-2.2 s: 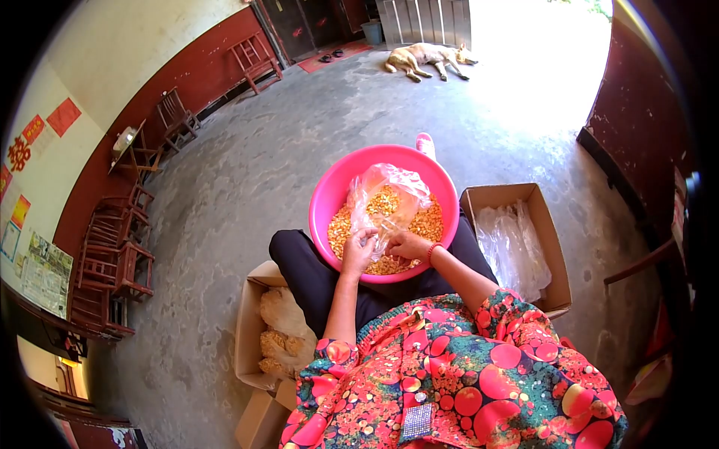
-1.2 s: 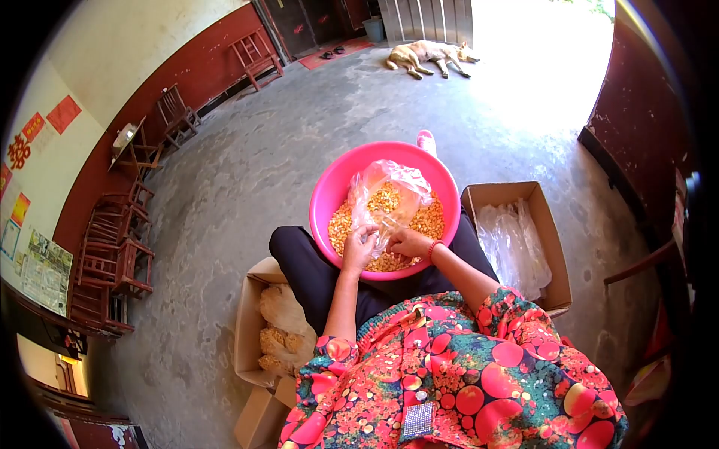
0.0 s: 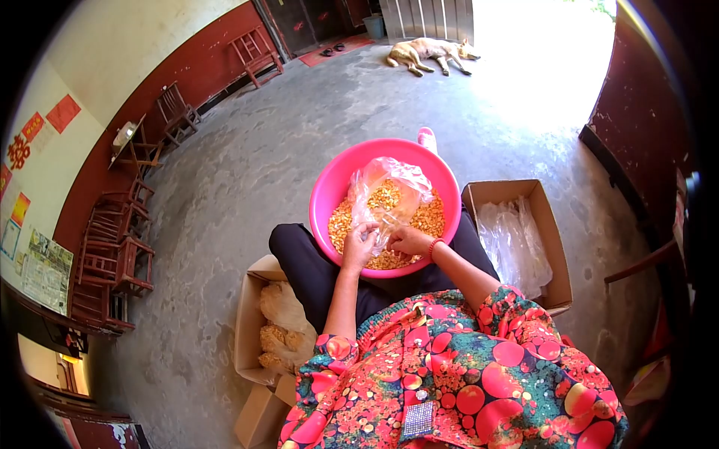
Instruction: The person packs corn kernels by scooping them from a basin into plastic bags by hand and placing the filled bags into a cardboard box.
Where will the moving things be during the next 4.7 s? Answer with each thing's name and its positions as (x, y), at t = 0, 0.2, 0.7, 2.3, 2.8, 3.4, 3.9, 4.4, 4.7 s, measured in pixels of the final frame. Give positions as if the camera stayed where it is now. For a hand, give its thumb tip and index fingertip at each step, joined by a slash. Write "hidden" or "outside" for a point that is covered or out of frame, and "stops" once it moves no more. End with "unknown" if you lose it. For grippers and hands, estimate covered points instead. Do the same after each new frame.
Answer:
clear plastic bag of corn kernels: (389, 194) (389, 194) (388, 188) (384, 199) (372, 199) (373, 202) (363, 206) (366, 200) (370, 200)
right hand: (392, 247)/(390, 250) (392, 247)/(389, 250) (381, 211)/(376, 212) (387, 249)/(386, 250) (386, 207)/(379, 204) (398, 248)/(401, 247) (389, 225)/(393, 239) (397, 190)/(397, 197) (395, 239)/(399, 235)

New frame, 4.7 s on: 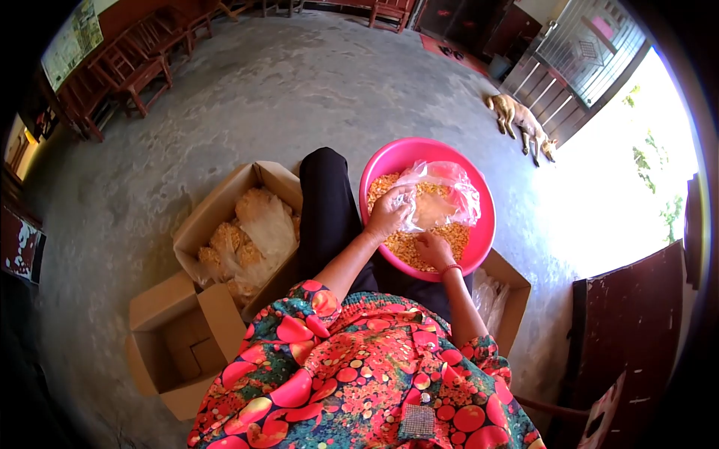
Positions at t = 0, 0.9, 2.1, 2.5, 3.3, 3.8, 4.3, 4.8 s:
left hand: (410, 206)/(412, 190) (404, 201)/(392, 168) (411, 200)/(414, 201) stops
right hand: (419, 240)/(422, 239) (423, 230)/(419, 234) (457, 193)/(454, 189) (429, 237)/(428, 240) (410, 250)/(412, 251) (427, 236)/(422, 241) (432, 233)/(429, 240) (448, 191)/(445, 191)

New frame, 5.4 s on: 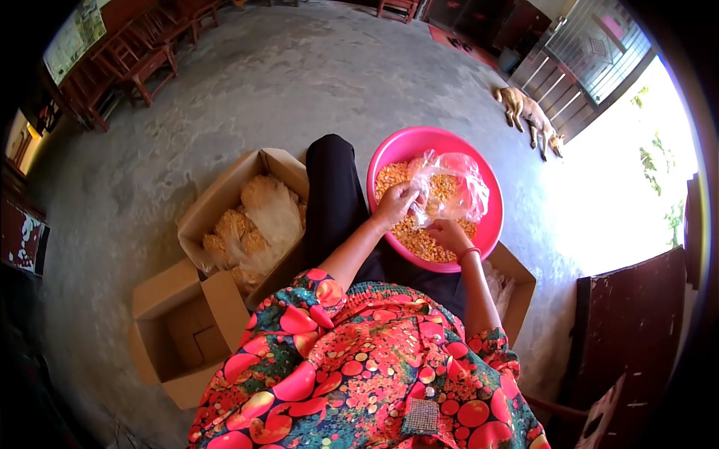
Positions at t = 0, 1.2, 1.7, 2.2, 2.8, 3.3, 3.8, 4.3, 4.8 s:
left hand: (418, 190)/(424, 195) (421, 198)/(422, 205) (418, 190)/(423, 200) (412, 180)/(422, 196) (413, 182)/(423, 197) (403, 173)/(419, 188) (409, 177)/(420, 189) (420, 188)/(424, 195) (421, 189)/(424, 195)
right hand: (428, 231)/(428, 234) (420, 230)/(416, 239) (452, 186)/(442, 189) (430, 220)/(425, 243) (461, 199)/(450, 198) (424, 235)/(428, 230) (414, 239)/(421, 241) (436, 225)/(430, 229) (434, 227)/(430, 235)

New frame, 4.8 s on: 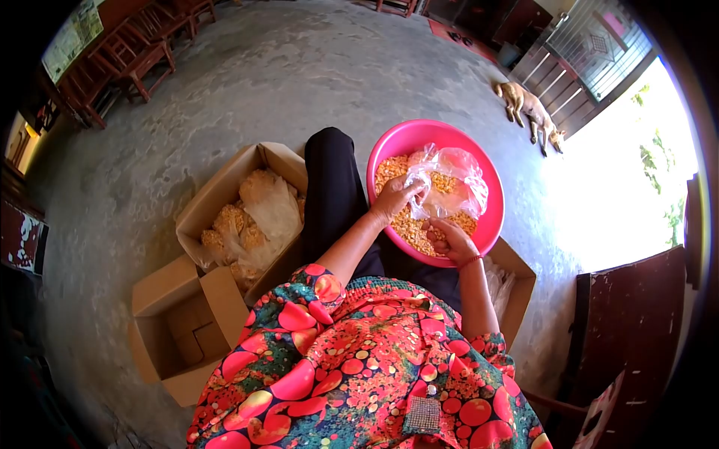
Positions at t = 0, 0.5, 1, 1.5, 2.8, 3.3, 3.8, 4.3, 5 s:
right hand: (435, 221)/(430, 229) (449, 182)/(440, 185) (432, 209)/(426, 219) (418, 232)/(420, 221) (425, 222)/(421, 229) stops

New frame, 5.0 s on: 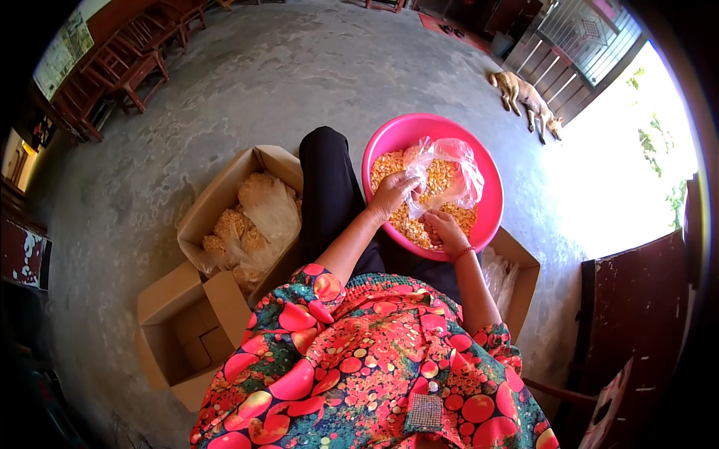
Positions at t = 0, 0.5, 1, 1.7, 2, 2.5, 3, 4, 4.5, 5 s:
left hand: (418, 179)/(421, 187) (419, 184)/(422, 188) (419, 185)/(422, 189) (419, 185)/(423, 188) (419, 185)/(422, 188) (420, 188)/(423, 189) (412, 174)/(418, 185) (418, 182)/(420, 187) (405, 165)/(414, 178) (407, 168)/(416, 177)
right hand: (427, 214)/(423, 221) (427, 214)/(423, 221) (428, 214)/(424, 221) (431, 205)/(426, 213) (415, 229)/(418, 225) (418, 223)/(416, 229) (420, 224)/(417, 230) (450, 175)/(444, 172) (434, 208)/(430, 202) (436, 219)/(431, 219)

